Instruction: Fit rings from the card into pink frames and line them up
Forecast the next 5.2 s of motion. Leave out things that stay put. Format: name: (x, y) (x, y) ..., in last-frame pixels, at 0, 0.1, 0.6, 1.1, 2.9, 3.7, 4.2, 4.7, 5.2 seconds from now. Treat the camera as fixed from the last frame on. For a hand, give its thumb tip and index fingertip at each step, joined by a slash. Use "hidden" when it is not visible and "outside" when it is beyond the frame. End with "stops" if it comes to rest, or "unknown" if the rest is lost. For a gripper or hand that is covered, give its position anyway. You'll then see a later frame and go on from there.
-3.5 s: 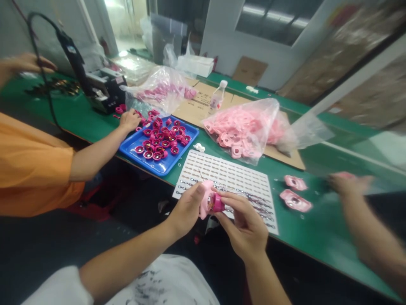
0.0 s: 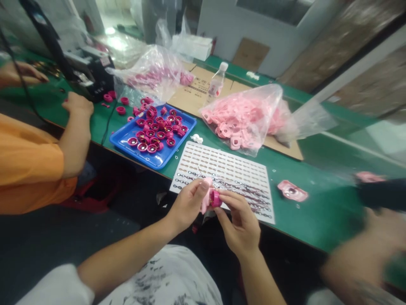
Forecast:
light pink plastic frame: (206, 197) (206, 195) (237, 179) (285, 169) (290, 173) stops
light pink plastic frame: hidden hidden hidden hidden hidden (243, 125) (242, 148) (225, 151) (162, 151)
magenta round lens housing: (215, 199) (216, 198) (266, 176) hidden hidden hidden hidden hidden hidden
small dark ring: hidden hidden hidden hidden (259, 163) (285, 186) hidden hidden hidden
left hand: (206, 185)/(212, 197) (210, 186)/(216, 195) (250, 182)/(257, 185) (228, 174)/(230, 172) (253, 162)/(252, 168) (260, 137)/(259, 137) unknown
right hand: (222, 210)/(221, 197) (221, 209)/(220, 195) (273, 188)/(276, 171) (314, 162)/(319, 165) (276, 163)/(268, 170) (292, 191)/(286, 195) (270, 152)/(266, 150) (244, 143)/(244, 139) (176, 136)/(170, 137)

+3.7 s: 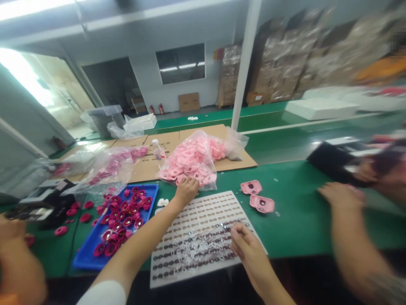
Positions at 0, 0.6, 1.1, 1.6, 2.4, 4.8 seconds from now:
light pink plastic frame: (187, 180) (190, 212) (191, 220) (154, 251) (148, 248) (230, 179)
right hand: (234, 230)/(235, 236) (193, 213)/(192, 210) (173, 215)/(174, 210) (118, 242)/(117, 242) (130, 241)/(122, 228) unknown

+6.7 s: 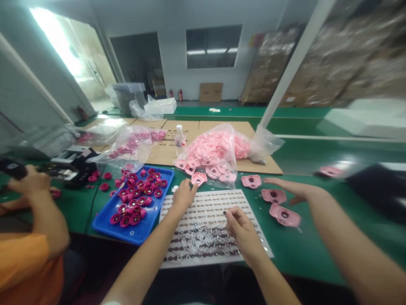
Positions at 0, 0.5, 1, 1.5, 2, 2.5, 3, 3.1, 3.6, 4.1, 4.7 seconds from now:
light pink plastic frame: (199, 179) (200, 182) (183, 202) (163, 221) (118, 226) (156, 215) (184, 220) (186, 219) (193, 212) (263, 192) (264, 194)
magenta round lens housing: hidden hidden hidden hidden (146, 193) (160, 222) (191, 221) (193, 220) (202, 211) hidden hidden
small dark ring: (225, 213) (209, 192) hidden hidden hidden hidden hidden hidden hidden hidden hidden
left hand: (199, 185)/(195, 187) (193, 187)/(194, 187) (176, 206)/(181, 198) (159, 229)/(156, 206) (95, 229)/(112, 213) (134, 216)/(155, 202) (176, 229)/(188, 206) (180, 230)/(191, 206) (201, 212)/(209, 206) (207, 222)/(205, 211) (190, 228)/(189, 217)
right hand: (232, 213)/(229, 220) (216, 197)/(214, 200) (187, 197)/(189, 198) (155, 211)/(152, 211) (147, 195)/(148, 191) (162, 225)/(164, 216) (196, 217)/(195, 217) (199, 217)/(198, 218) (214, 224)/(207, 207) (272, 186)/(272, 190) (233, 220)/(232, 221)

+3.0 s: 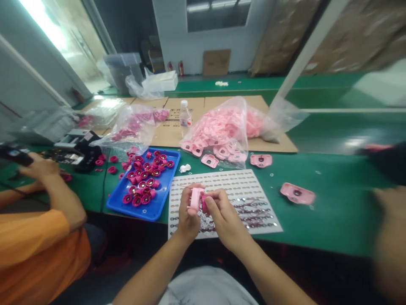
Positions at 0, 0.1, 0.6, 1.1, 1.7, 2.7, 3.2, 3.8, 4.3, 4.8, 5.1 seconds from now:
light pink plastic frame: (195, 201) (197, 200) (204, 193) (275, 171) stops
light pink plastic frame: (210, 160) (210, 160) (210, 160) (210, 160) (210, 160) (210, 160) (215, 163) (211, 184) (208, 194) (159, 200) (132, 212)
magenta round lens housing: (204, 202) (206, 202) (215, 193) hidden hidden hidden hidden hidden hidden hidden hidden
small dark ring: hidden hidden hidden hidden hidden (234, 199) (251, 202) hidden hidden hidden hidden
left hand: (190, 211)/(200, 188) (195, 212)/(203, 188) (213, 193)/(220, 187) (220, 203)/(217, 192) (203, 209)/(201, 198) (210, 183)/(209, 187) (186, 156)/(185, 150) (217, 189)/(219, 193) (196, 200)/(200, 204) (150, 204)/(148, 193) (110, 219)/(119, 203)
right hand: (210, 198)/(207, 198) (213, 199)/(211, 199) (230, 206)/(222, 189) (289, 165)/(287, 169) (244, 200)/(243, 201) (240, 200)/(240, 203) (259, 204)/(260, 208) (232, 185)/(227, 185) (201, 190)/(197, 188) (158, 192)/(156, 186) (147, 186)/(147, 180)

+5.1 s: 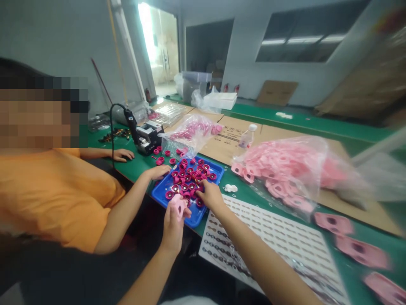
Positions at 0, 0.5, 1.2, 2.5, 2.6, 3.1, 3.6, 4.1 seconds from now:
light pink plastic frame: (179, 207) (200, 205) (246, 226) (377, 285) (386, 289) (393, 293) stops
magenta round lens housing: (199, 187) (225, 213) (259, 230) hidden hidden hidden hidden hidden
left hand: (172, 206)/(180, 195) (196, 204)/(202, 191) (258, 242)/(253, 213) (284, 252)/(282, 242) (265, 241)/(265, 234) (244, 238)/(243, 229) (260, 242)/(260, 235) (280, 246)/(287, 251)
right hand: (200, 190)/(201, 184) (229, 218)/(227, 204) (269, 230)/(259, 227) unknown

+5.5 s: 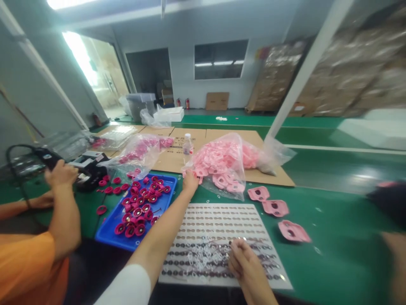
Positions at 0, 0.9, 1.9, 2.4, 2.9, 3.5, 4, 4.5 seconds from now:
light pink plastic frame: (189, 172) (173, 221) (109, 238) (131, 219) (139, 221) (143, 226) (184, 224) (264, 211)
magenta round lens housing: hidden hidden (160, 186) (157, 201) (160, 224) (160, 224) (190, 224) hidden
left hand: (199, 174)/(195, 173) (178, 222)/(178, 217) (112, 239)/(121, 226) (131, 217)/(143, 205) (138, 221)/(152, 206) (154, 230)/(160, 210) (189, 222)/(197, 215) (202, 239)/(203, 228)
right hand: (236, 245)/(236, 250) (189, 214)/(189, 213) (160, 188)/(159, 184) (160, 207)/(157, 194) (163, 231)/(158, 216) (165, 232)/(164, 219) (199, 240)/(188, 221) (275, 206)/(276, 206)

